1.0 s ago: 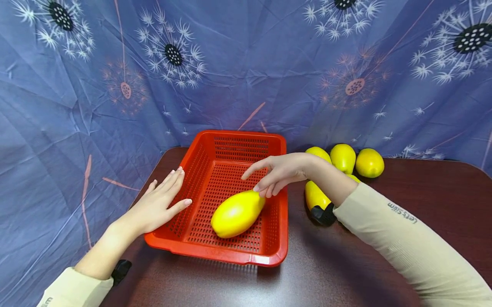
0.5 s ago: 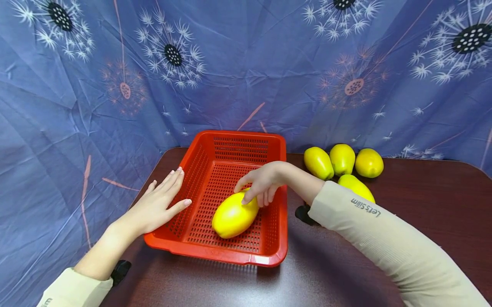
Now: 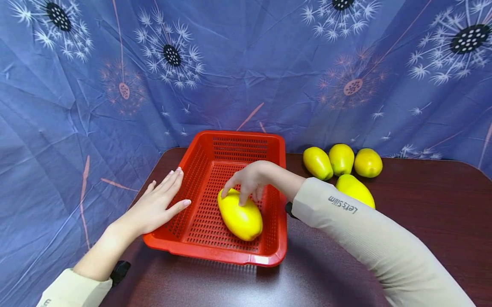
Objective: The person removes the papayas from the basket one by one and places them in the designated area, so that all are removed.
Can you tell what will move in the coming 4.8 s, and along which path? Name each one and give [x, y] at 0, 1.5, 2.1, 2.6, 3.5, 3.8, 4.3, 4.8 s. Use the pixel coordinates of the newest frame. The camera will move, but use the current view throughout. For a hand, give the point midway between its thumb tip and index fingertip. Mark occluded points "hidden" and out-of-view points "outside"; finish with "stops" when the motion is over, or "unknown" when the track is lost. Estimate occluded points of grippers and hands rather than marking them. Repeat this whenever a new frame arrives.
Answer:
large yellow papaya: [240, 215] [226, 228] [227, 229] [226, 229] [224, 221] [220, 215] [217, 202] [217, 192]
right hand: [235, 203] [214, 218] [218, 224] [219, 223] [216, 214] [214, 208] [213, 195] [215, 182]

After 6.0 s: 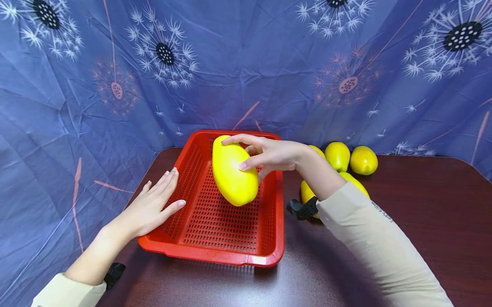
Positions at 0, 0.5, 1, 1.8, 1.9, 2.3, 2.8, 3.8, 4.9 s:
large yellow papaya: [234, 170] [247, 164] [273, 158] [317, 155] [323, 156] [339, 159] [363, 165] [398, 194] [391, 201]
right hand: [235, 156] [251, 148] [277, 142] [327, 138] [332, 139] [350, 142] [375, 148] [405, 178] [398, 186]

